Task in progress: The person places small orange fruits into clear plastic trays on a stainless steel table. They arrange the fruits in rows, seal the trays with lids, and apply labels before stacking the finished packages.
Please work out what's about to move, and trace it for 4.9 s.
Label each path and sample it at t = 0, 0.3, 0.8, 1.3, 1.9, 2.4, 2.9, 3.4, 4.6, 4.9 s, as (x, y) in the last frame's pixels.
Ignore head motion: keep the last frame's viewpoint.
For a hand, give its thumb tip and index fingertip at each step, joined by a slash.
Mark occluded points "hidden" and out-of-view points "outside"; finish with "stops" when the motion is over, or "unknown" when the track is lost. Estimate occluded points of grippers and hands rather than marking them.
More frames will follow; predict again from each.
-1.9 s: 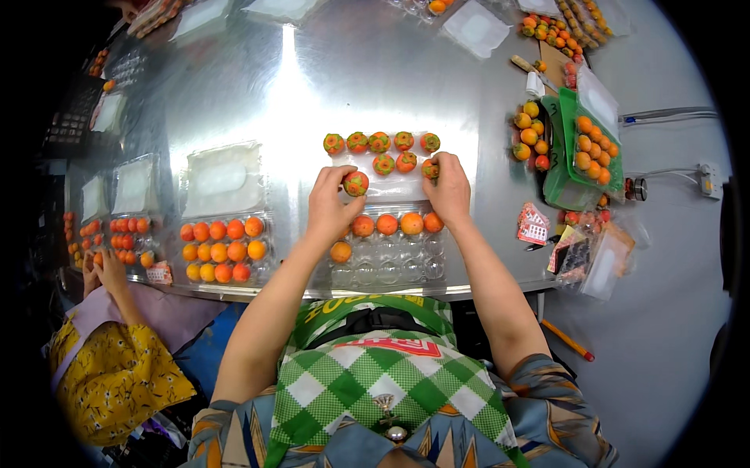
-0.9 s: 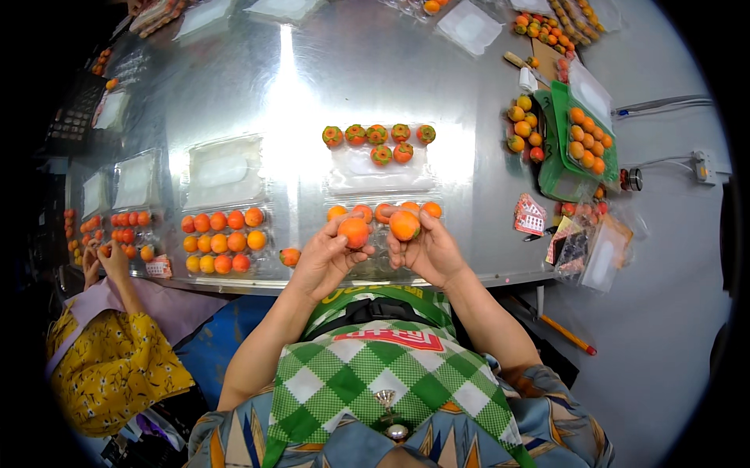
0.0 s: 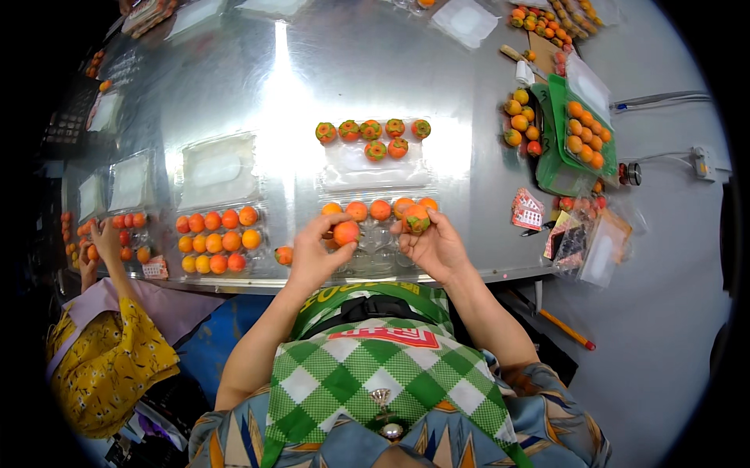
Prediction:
small red-orange persimmon: (346, 233) (351, 234) (361, 237) stops
small orange persimmon: (415, 219) (407, 224) (418, 232) (417, 238) (376, 240) (367, 247) (369, 250) (330, 221) (280, 239) (284, 240)
left hand: (353, 247)/(348, 220) (358, 248)/(365, 233) (362, 244)/(365, 231) (359, 251)/(358, 226) (379, 260)/(373, 219) (377, 268)/(361, 227) (378, 270)/(361, 230) (334, 235)/(320, 206) (291, 253)/(258, 213) (297, 255)/(278, 216)
right hand: (430, 205)/(407, 211) (423, 213)/(402, 215) (431, 222)/(401, 224) (426, 223)/(404, 229) (392, 243)/(385, 220) (387, 241)/(372, 230) (376, 255)/(366, 228) (392, 235)/(382, 219) (379, 159)/(375, 150) (379, 168)/(380, 153)

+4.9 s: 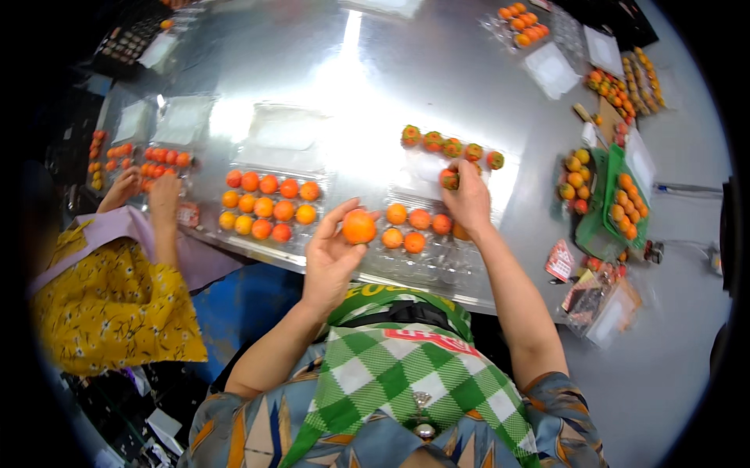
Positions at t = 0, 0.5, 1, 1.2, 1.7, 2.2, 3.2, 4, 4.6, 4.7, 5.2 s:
small orange persimmon: (359, 227) (399, 245) (398, 268) (402, 270) (406, 286) (415, 243) (440, 260) (456, 252) stops
small orange persimmon: (450, 179) (460, 232) (448, 255) (443, 257) (432, 260) (448, 256) hidden (438, 246) stops
small red-orange persimmon: (477, 172) (477, 172) (477, 172) (477, 172) (477, 172) (477, 172) (477, 172) (477, 172) (471, 174) (468, 180) (486, 230)
small orange persimmon: (411, 136) (411, 136) (411, 136) (411, 136) (411, 136) (411, 136) (411, 136) (411, 136) (411, 140) (408, 142) (405, 215)
left hand: (370, 246)/(357, 202) (403, 260)/(403, 224) (419, 262)/(426, 240) (427, 266)/(431, 240) (408, 240)/(437, 256) (416, 257)/(420, 221) (427, 279)/(434, 243) (400, 233)/(396, 194) (405, 152)/(414, 129) (405, 152)/(412, 131) (401, 218)/(406, 206)
right hand: (449, 184)/(455, 170) (461, 242)/(450, 214) (438, 271)/(452, 241) (433, 272)/(446, 243) (422, 282)/(434, 242) (444, 266)/(453, 246) (444, 275)/(447, 244) (456, 262)/(460, 248) (460, 184)/(473, 166) (459, 187)/(472, 170) (497, 224)/(466, 221)

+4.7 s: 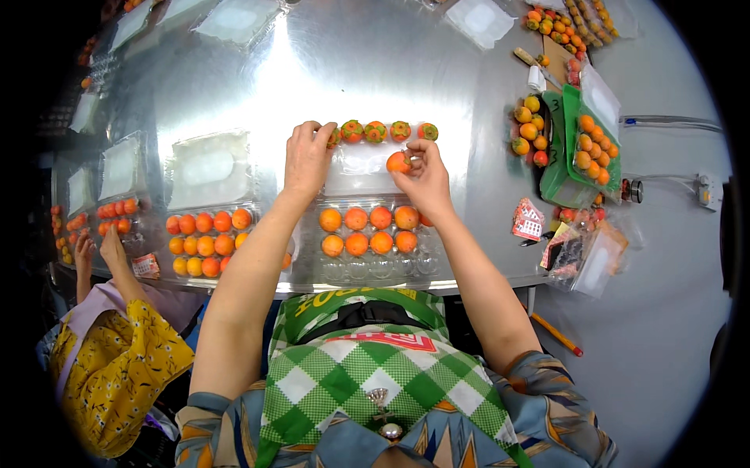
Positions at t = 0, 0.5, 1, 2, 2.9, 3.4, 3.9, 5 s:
small red-orange persimmon: (398, 164) (421, 225) (381, 263) (434, 240) (431, 244) stops
small orange persimmon: (330, 136) (337, 223) (348, 277) (362, 267) (386, 267) (347, 264) (333, 272) (333, 270)
small yellow-orange persimmon: (428, 132) (428, 132) (428, 132) (428, 132) (428, 132) (428, 132) (429, 133) (362, 257)
left hand: (330, 147)/(332, 123) (331, 225)/(336, 209) (379, 274)/(377, 237) (364, 278)/(374, 239) (364, 275)/(370, 239) (350, 275)/(348, 245) (331, 281)/(339, 265) (363, 274)/(357, 230)
right hand: (394, 172)/(405, 149) (438, 207)/(400, 214) (396, 237)/(371, 239) (432, 246)/(442, 232) (379, 285)/(393, 245) (403, 251)/(419, 223) (430, 152)/(440, 128) (380, 250)/(371, 252)

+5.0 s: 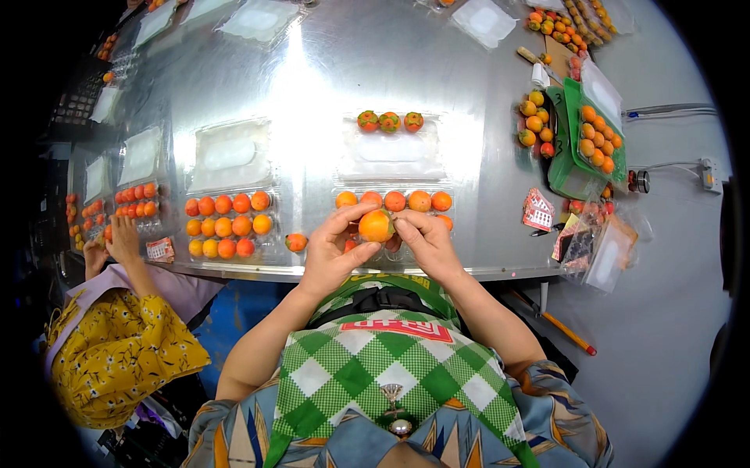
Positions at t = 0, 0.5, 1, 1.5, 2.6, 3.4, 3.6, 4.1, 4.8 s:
small yellow-orange persimmon: (376, 227) (359, 219) (369, 235) (370, 240) (373, 250) stops
small red-orange persimmon: (412, 122) (417, 134) (421, 144) (411, 210) (373, 229) (386, 240) (388, 243) (395, 249) (395, 249)
small orange persimmon: (389, 122) (389, 122) (389, 122) (389, 122) (387, 126) (437, 210) (430, 214) (388, 225) (387, 234)
left hand: (377, 247)/(372, 205) (337, 209)/(367, 208) (369, 245)/(369, 223) (372, 258)/(381, 251) (368, 245)/(374, 213) (394, 255)/(406, 244) (397, 251)/(404, 239) (386, 241)/(383, 206) (386, 250)/(387, 213)
right hand: (394, 225)/(385, 229) (416, 140)/(410, 117) (422, 149)/(423, 141) (424, 193)/(395, 193) (393, 139)/(388, 121) (453, 197)/(422, 191) (444, 208)/(422, 191) (396, 240)/(403, 199) (390, 250)/(387, 216)

